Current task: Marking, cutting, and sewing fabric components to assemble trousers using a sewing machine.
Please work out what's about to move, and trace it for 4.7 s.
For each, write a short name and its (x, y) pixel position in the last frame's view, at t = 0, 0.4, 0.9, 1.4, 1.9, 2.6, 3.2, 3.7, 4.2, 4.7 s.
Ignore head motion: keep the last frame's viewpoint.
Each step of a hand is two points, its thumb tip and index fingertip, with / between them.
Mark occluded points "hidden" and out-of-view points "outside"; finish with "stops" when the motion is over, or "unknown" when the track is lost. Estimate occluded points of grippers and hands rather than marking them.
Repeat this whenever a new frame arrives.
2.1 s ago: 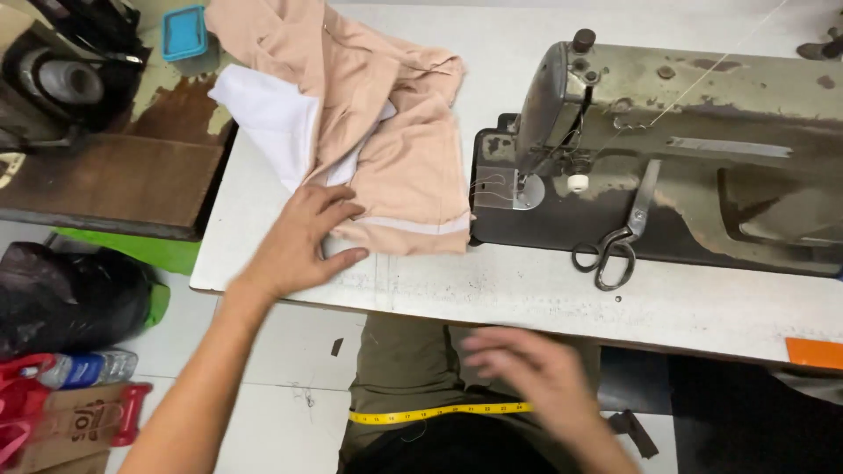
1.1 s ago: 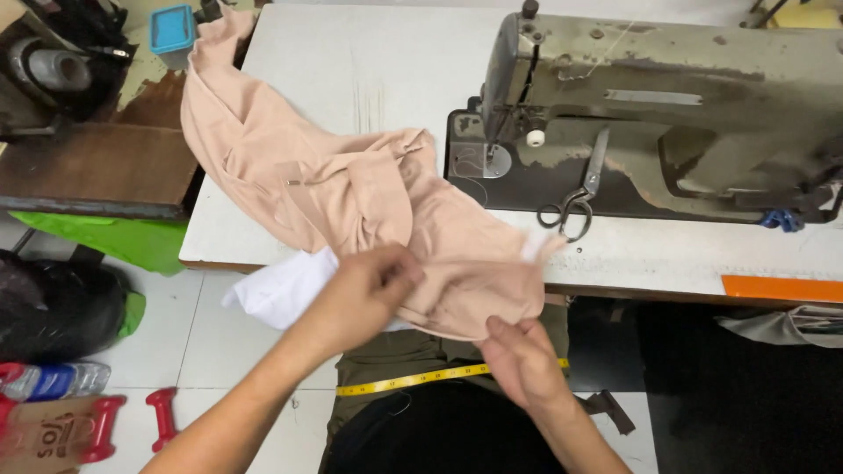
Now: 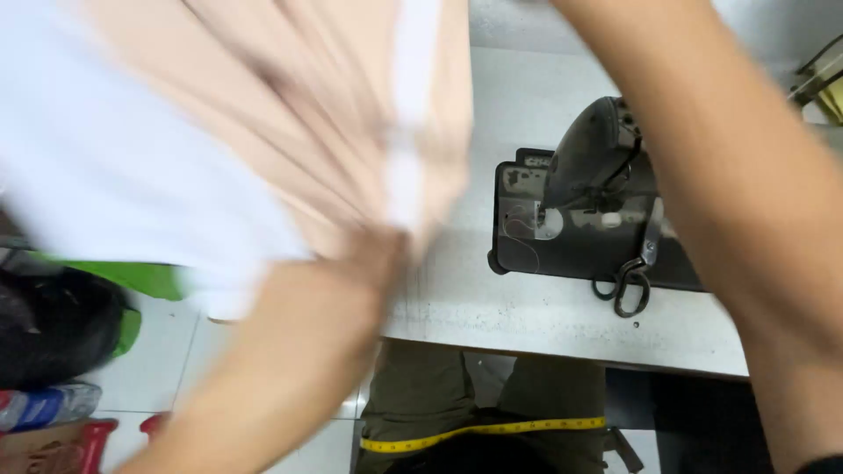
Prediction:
peach trousers with white pockets: (263, 118) (399, 184) (401, 214) (409, 212) (417, 213) (420, 218) (396, 211) (398, 228) stops
metal tailor's scissors: (641, 263) (641, 263) (641, 263) (673, 227) stops
left hand: (355, 284)/(385, 254) (498, 241)/(488, 266) (536, 270)/(534, 216) (553, 261)/(550, 201) (534, 235)/(539, 218) (568, 256)/(541, 201) (426, 254)/(419, 235) (515, 281)/(513, 279) (522, 290)/(509, 277) (530, 284)/(529, 231)
right hand: (444, 26)/outside (464, 349)/(458, 311) (563, 254)/(574, 222) (584, 229)/(598, 236) (548, 359)/(528, 338) (572, 351)/(554, 343) (510, 350)/(513, 308) (504, 348)/(509, 305) (506, 347)/(509, 308) (526, 317)/(537, 274)

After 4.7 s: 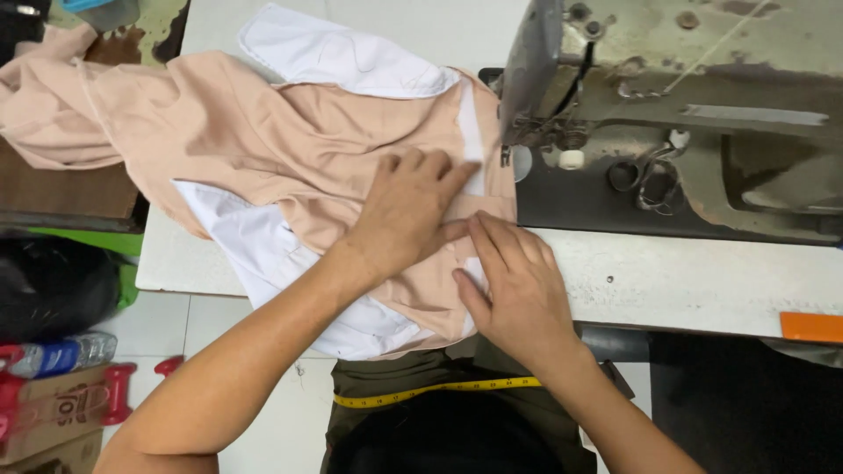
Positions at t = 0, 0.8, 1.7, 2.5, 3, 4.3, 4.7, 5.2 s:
peach trousers with white pockets: (310, 178) (302, 161) (326, 178) (335, 175) (331, 174) (326, 166) stops
left hand: (475, 229)/(476, 166) (455, 247)/(450, 189) (485, 233)/(493, 220) (515, 205)/(514, 197) (490, 223)/(493, 206) (492, 233)/(486, 229) (500, 236)/(488, 226) (473, 293)/(498, 242)
right hand: (458, 271)/(472, 221) (455, 219)/(483, 235) (480, 278)/(492, 242) (481, 281)/(497, 241) (482, 281)/(499, 241) (512, 223)/(502, 219) (504, 228)/(502, 219) (515, 273)/(505, 243)

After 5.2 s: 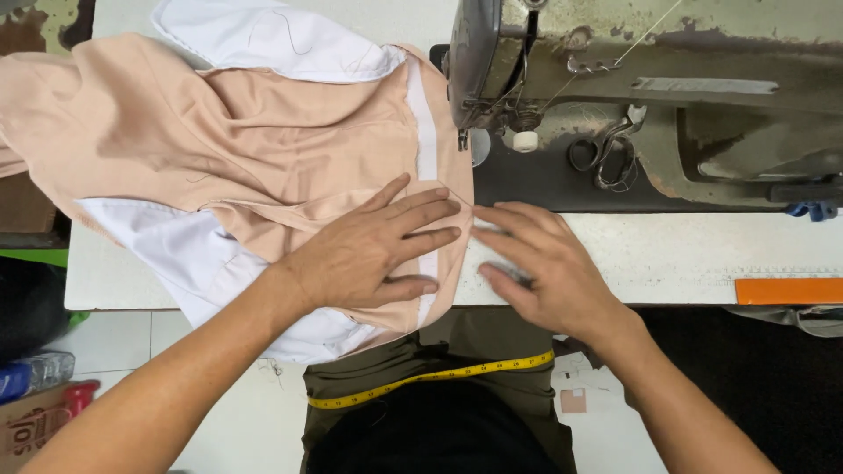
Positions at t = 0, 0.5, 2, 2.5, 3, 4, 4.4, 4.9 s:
peach trousers with white pockets: (263, 165) (257, 156) (253, 98) (256, 99) (206, 101) (136, 203) (161, 204) (214, 162)
metal tailor's scissors: (619, 133) (619, 133) (619, 133) (619, 133) (619, 133) (396, 252) (530, 269) (680, 230)
left hand: (437, 288)/(460, 233) (432, 271)/(454, 215) (434, 206)/(458, 152) (435, 205)/(453, 142) (381, 181)/(390, 126) (347, 250)/(339, 166) (382, 262)/(375, 176) (407, 197)/(419, 184)
right hand: (480, 264)/(467, 233) (463, 255)/(458, 209) (621, 149)/(619, 146) unknown

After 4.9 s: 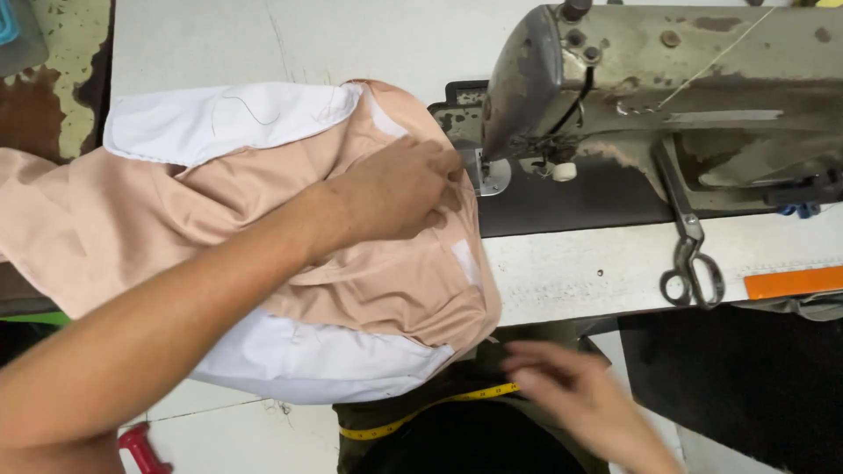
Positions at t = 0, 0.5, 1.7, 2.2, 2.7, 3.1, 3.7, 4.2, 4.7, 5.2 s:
peach trousers with white pockets: (257, 204) (308, 273) (309, 262) (337, 247) (340, 242) (334, 248) (333, 250) (331, 252) (334, 251) (329, 242)
left hand: (444, 223)/(451, 210) (444, 228)/(459, 184) (442, 219)/(446, 202) (456, 205)/(448, 201) (456, 194)/(451, 195) (457, 198)/(444, 199) (451, 194)/(444, 198) (449, 191)/(443, 198) (449, 194)/(440, 200) (435, 201)/(447, 199)
right hand: (522, 369)/(512, 339) (547, 385)/(540, 351) (446, 220)/(450, 216) (484, 191)/(481, 170) (459, 208)/(468, 187) (456, 204)/(461, 195) (456, 203)/(458, 203) (453, 204)/(457, 208) (456, 208)/(460, 214) (454, 238)/(456, 211)

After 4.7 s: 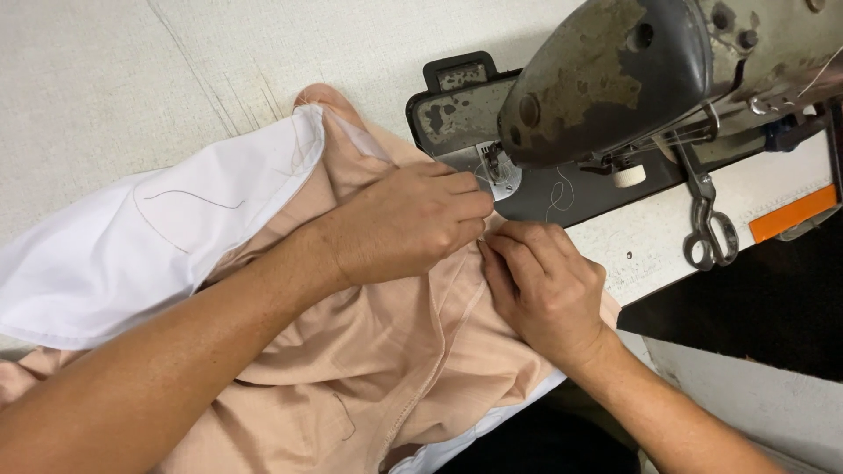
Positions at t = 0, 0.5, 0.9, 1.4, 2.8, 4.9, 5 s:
peach trousers with white pockets: (349, 329) (346, 326) (359, 336) (352, 347) (352, 297) (289, 282) (251, 314)
left hand: (479, 226)/(463, 231) (466, 240)/(474, 231) (459, 251)/(485, 225) (450, 255)/(491, 220) (521, 208)/(491, 174) (463, 224)/(422, 157) (426, 238)/(375, 171)
right hand: (487, 240)/(494, 246) (495, 277)/(489, 243) (516, 281)/(499, 244) (521, 283)/(502, 239) (527, 162)/(530, 159) outside (746, 241)/(761, 192)

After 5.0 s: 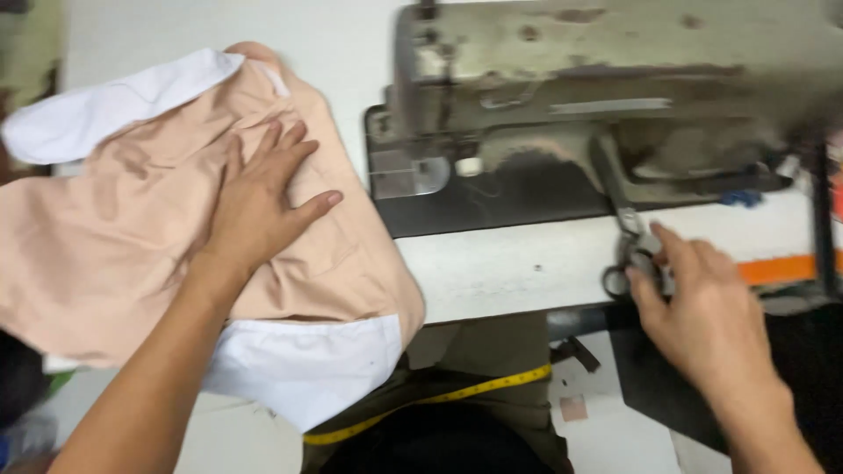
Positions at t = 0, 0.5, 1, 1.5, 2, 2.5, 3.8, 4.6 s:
peach trousers with white pockets: (191, 211) (158, 255) (132, 270) (148, 281) (124, 282) (87, 324) outside (323, 279)
metal tailor's scissors: (631, 230) (493, 296) (410, 264) (495, 318) (410, 305) (572, 224) (584, 221) (584, 221)
left hand: (339, 197)/(318, 145) (273, 202)/(277, 199) (285, 244)/(285, 217) (359, 349)/(378, 322) (290, 348)/(301, 331) (236, 395)/(251, 383) outside (435, 120)/(431, 123)
right hand: (647, 266)/(665, 221) (547, 319)/(509, 308) (433, 280)/(414, 275) (548, 340)/(501, 315) (435, 319)/(412, 318) (564, 283)/(566, 234) outside (421, 370)/(410, 373)

